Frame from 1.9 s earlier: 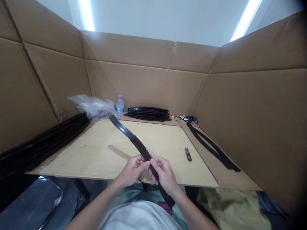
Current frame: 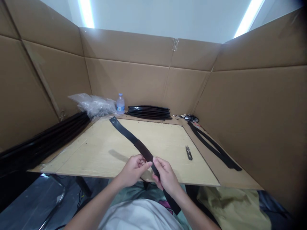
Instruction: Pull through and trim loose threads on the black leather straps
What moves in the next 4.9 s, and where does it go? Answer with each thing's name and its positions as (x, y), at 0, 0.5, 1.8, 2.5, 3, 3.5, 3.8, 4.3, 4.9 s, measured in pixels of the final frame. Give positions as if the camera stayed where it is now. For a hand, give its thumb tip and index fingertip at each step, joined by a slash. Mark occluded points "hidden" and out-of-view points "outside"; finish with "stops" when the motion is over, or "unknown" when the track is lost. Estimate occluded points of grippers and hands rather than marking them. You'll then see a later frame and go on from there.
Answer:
left hand: (152, 163)/(152, 164) (153, 162)/(154, 162) (150, 161)/(147, 160) (145, 158)/(143, 160) (143, 151)/(138, 159) (144, 151)/(140, 159) (147, 155)/(145, 157) (146, 153)/(139, 162) (147, 155)/(141, 164)
right hand: (154, 159)/(154, 168) (155, 159)/(152, 168) (151, 163)/(149, 162) (147, 176)/(150, 171) (154, 161)/(154, 163) (154, 158)/(150, 159) (152, 164)/(150, 159) (155, 159)/(156, 165) (150, 172)/(152, 164)

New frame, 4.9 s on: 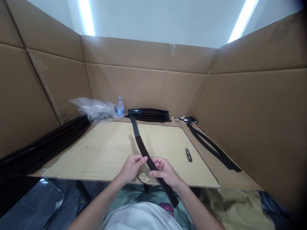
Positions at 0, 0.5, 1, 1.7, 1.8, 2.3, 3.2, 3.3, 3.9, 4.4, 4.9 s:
left hand: (147, 157)/(141, 167) (147, 157)/(146, 167) (148, 159)/(145, 167) (148, 159)/(142, 168) (148, 159)/(142, 168) (148, 158)/(147, 168) (149, 159)/(146, 168) (149, 160)/(145, 169) (148, 158)/(147, 168) (149, 163)/(145, 171) (149, 160)/(150, 170)
right hand: (150, 174)/(152, 166) (155, 162)/(155, 162) (150, 170)/(149, 162) (151, 168)/(149, 161) (151, 170)/(150, 163) (154, 163)/(154, 161) (150, 175)/(150, 159) (150, 176)/(151, 158) (155, 161)/(154, 161) (150, 175)/(151, 168) (155, 161)/(156, 166)

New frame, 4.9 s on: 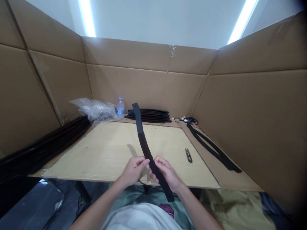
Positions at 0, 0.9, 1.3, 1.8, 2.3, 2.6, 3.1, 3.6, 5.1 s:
left hand: (149, 160)/(150, 170) (150, 161)/(150, 172) (151, 167)/(152, 170) (151, 165)/(149, 175) (150, 161)/(148, 170) (153, 166)/(153, 170) (149, 160)/(149, 172) (150, 163)/(146, 173) (152, 162)/(151, 169)
right hand: (155, 161)/(156, 166) (155, 162)/(155, 167) (151, 176)/(149, 166) (151, 174)/(155, 169) (154, 164)/(155, 165) (151, 173)/(151, 163) (155, 161)/(154, 165) (150, 174)/(152, 168) (152, 164)/(154, 164)

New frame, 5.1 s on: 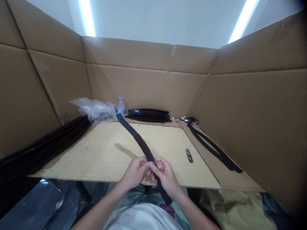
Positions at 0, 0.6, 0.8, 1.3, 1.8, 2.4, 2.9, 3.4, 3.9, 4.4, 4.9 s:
left hand: (153, 162)/(151, 169) (153, 163)/(155, 166) (152, 163)/(152, 165) (155, 163)/(156, 167) (153, 163)/(152, 167) (150, 161)/(146, 164) (152, 164)/(148, 168) (151, 163)/(145, 168) stops
right hand: (152, 164)/(155, 164) (155, 160)/(158, 169) (155, 160)/(155, 170) (156, 160)/(157, 168) (155, 159)/(153, 169) (151, 163)/(150, 166) (149, 170)/(155, 168) (153, 160)/(154, 169) (155, 162)/(156, 165) (152, 168)/(151, 161) (152, 166)/(155, 166)

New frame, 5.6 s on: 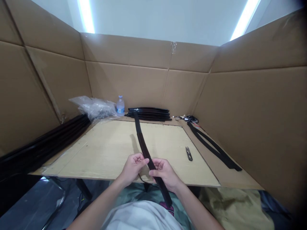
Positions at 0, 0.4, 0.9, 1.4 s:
right hand: (149, 173)/(149, 164) (153, 163)/(153, 162) (152, 166)/(149, 158) (150, 168)/(152, 163)

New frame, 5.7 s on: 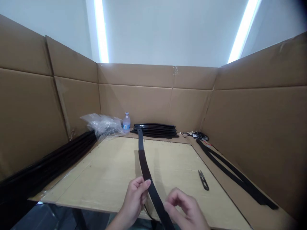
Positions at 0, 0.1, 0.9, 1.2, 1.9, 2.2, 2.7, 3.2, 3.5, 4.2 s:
curved black strap with brown cord wrapping: (148, 179) (147, 177) (145, 171) (145, 169) (149, 178) (150, 178) (149, 180) (154, 182) (153, 177) (151, 178)
left hand: (149, 180)/(145, 189) (149, 180)/(146, 187) (151, 180)/(147, 188) (151, 180)/(144, 189) (153, 188)/(146, 192) (153, 187)/(146, 194) (156, 195)/(154, 188) (157, 192)/(151, 196) (157, 189)/(150, 194) (157, 192)/(153, 192)
right hand: (166, 207)/(169, 212) (158, 203)/(156, 194) (162, 191)/(161, 208) (163, 191)/(154, 201) (157, 204)/(164, 204) (161, 193)/(165, 206) (159, 201)/(158, 202) (158, 202)/(166, 200) (157, 199)/(166, 200) (156, 200)/(155, 196)

